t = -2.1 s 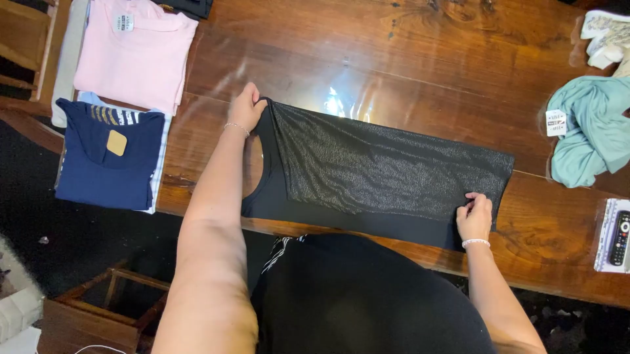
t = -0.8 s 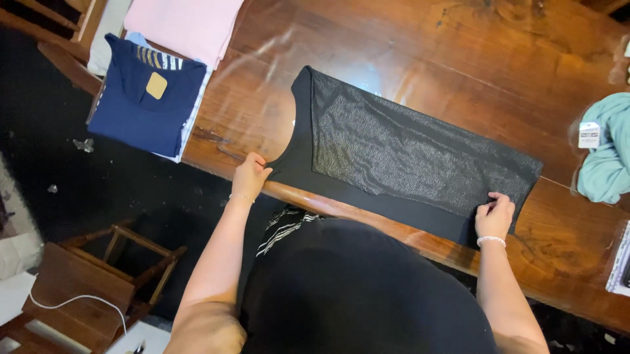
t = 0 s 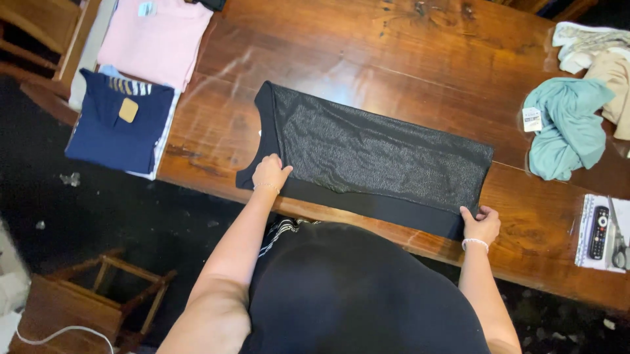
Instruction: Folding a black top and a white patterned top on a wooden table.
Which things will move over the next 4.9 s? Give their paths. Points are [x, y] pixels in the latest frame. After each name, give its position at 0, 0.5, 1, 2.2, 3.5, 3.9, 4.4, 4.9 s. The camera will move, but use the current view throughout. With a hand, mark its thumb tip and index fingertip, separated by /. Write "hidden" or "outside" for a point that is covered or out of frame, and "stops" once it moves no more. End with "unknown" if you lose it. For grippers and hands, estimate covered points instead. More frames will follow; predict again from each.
left hand: [291, 168]/[280, 170] [297, 162]/[288, 165] [295, 148]/[280, 147] [278, 162]/[276, 162] [276, 118]/[265, 113] [262, 101]/[256, 99] [321, 126]/[327, 120] [325, 132]/[319, 103]
right hand: [461, 207]/[482, 208] [478, 206]/[485, 211] [486, 192]/[503, 195] [490, 221]/[493, 215] [461, 219]/[469, 213] [445, 217]/[454, 207] [377, 171]/[390, 147] [397, 163]/[420, 140]

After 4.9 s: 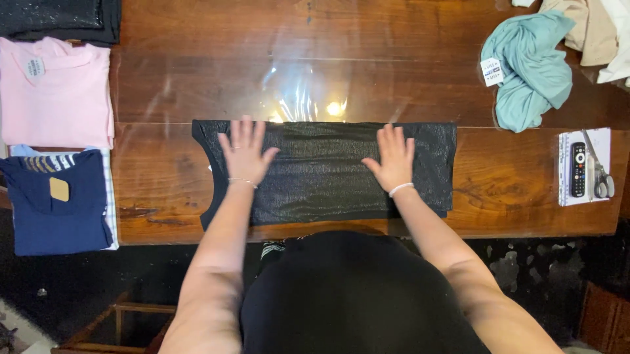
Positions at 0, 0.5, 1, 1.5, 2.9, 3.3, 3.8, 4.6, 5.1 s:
black top with sequin stripe: [325, 172] [330, 171] [328, 166] [331, 160] [312, 166] [304, 170] [287, 167] [285, 165] [285, 159]
left hand: [278, 147]/[262, 119] [244, 130]/[225, 108] [250, 200]/[234, 181] [243, 209]/[237, 216] [377, 146]/[375, 124] [313, 134]/[304, 120] [299, 132]/[296, 127] [333, 201]/[336, 172] [362, 119]/[364, 117]
right hand: [361, 158]/[379, 128] [438, 135]/[462, 123] [446, 136]/[459, 133] [435, 189]/[450, 188] [402, 174]/[412, 157] [314, 204]/[318, 172] [301, 216]/[295, 186] [363, 191]/[380, 180] [359, 206]/[370, 206]

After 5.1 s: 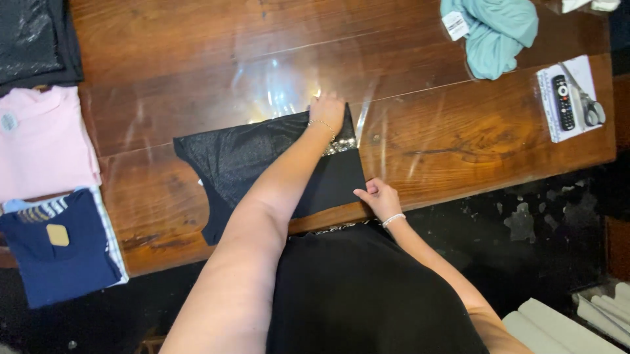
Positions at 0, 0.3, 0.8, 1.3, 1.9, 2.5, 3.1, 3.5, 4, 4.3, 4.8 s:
black top with sequin stripe: [274, 162] [301, 167] [274, 165] [276, 169] [243, 178] [240, 178] [236, 179] [243, 176] [223, 175] [213, 216] [242, 181]
left hand: [340, 108]/[342, 105] [342, 110]/[342, 107] [354, 115]/[352, 110] [357, 144]/[348, 139] [213, 164]/[207, 162] [201, 150]/[191, 148] [196, 140]/[195, 139] [200, 138]/[187, 127] [184, 140]/[180, 136] [139, 193]/[148, 174] [171, 175]/[175, 171]
right hand: [356, 192]/[367, 190] [357, 194]/[363, 190] [356, 190]/[365, 184] [355, 188]/[362, 180] [223, 231]/[229, 220] [206, 243]/[198, 232] [212, 245]/[209, 242] [215, 246]/[199, 231] [216, 233]/[214, 231] [267, 230]/[266, 221] [273, 142]/[276, 130]

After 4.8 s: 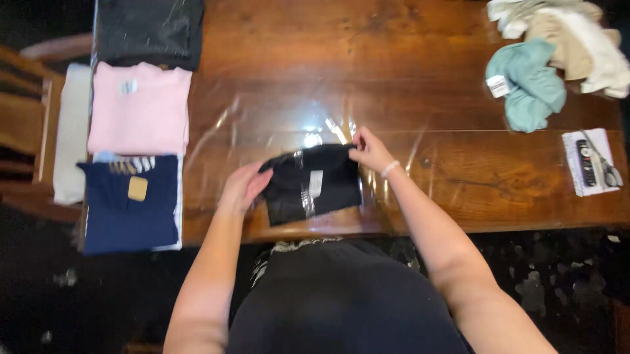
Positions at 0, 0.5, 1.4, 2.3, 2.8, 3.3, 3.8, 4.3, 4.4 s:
left hand: [259, 163]/[259, 162] [265, 194]/[256, 190] [268, 165]/[261, 165] [273, 216]/[265, 215] [273, 219]/[263, 218] [272, 212]/[269, 213] [276, 198]/[260, 199] [277, 205]/[268, 206] [279, 209]/[268, 208]
right hand: [349, 153]/[354, 143] [360, 175]/[368, 163] [345, 153]/[350, 150] [347, 195]/[357, 198] [351, 198]/[355, 201] [354, 193]/[363, 197] [349, 182]/[365, 184] [345, 192]/[353, 192] [344, 193]/[353, 193]

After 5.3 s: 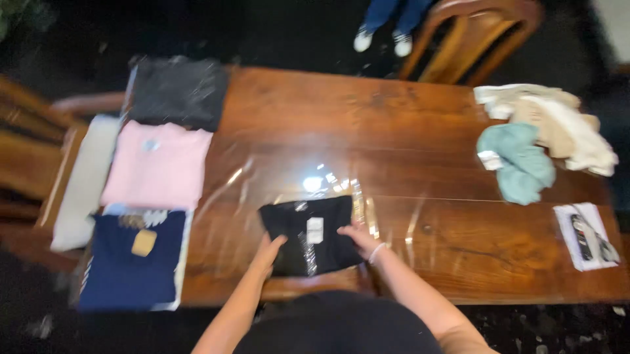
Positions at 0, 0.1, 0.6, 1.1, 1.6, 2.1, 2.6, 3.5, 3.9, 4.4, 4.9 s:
black top with sequin stripe: [311, 236] [312, 234] [223, 140] [209, 100] [192, 98] [186, 94] stops
white tank top with gold pattern: [561, 116] [561, 116] [561, 116] [561, 116] [561, 116] [561, 116] [561, 116] [561, 116] [561, 116] [561, 116] [546, 119]
left hand: [294, 234]/[283, 227] [286, 231]/[279, 221] [178, 118]/[174, 108] [154, 107]/[150, 94] [208, 137]/[207, 111] [223, 136]/[215, 114] [276, 305]/[265, 269] [353, 279]/[346, 271] [390, 269]/[374, 250] [391, 287]/[372, 260] [366, 264]/[365, 262]
right hand: [336, 229]/[346, 222] [333, 224]/[339, 216] [224, 117]/[232, 122] [216, 98]/[232, 93] [255, 162]/[262, 164] [260, 180]/[265, 183] [362, 256]/[360, 256] [392, 290]/[398, 290] [452, 251]/[455, 252] [570, 146]/[578, 136] [586, 146]/[589, 147]

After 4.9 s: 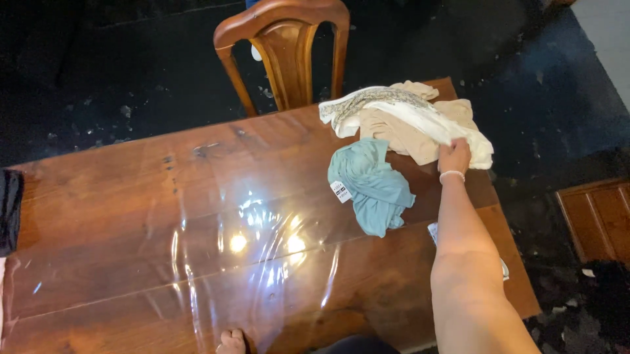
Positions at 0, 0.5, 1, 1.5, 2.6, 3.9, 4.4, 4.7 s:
white tank top with gold pattern: [408, 113] [357, 163] [280, 304] [249, 297] [213, 302] [194, 254] [165, 271] [202, 265]
left hand: [236, 334]/[237, 330] [253, 345]/[241, 326] [202, 337]/[207, 309] outside/[130, 352] outside outside outside outside
right hand: [445, 142]/[450, 142] [328, 227]/[329, 216] outside [330, 332]/[338, 300] [319, 323]/[325, 309] [389, 236]/[395, 221] [417, 322]/[425, 326] [355, 322]/[348, 307]

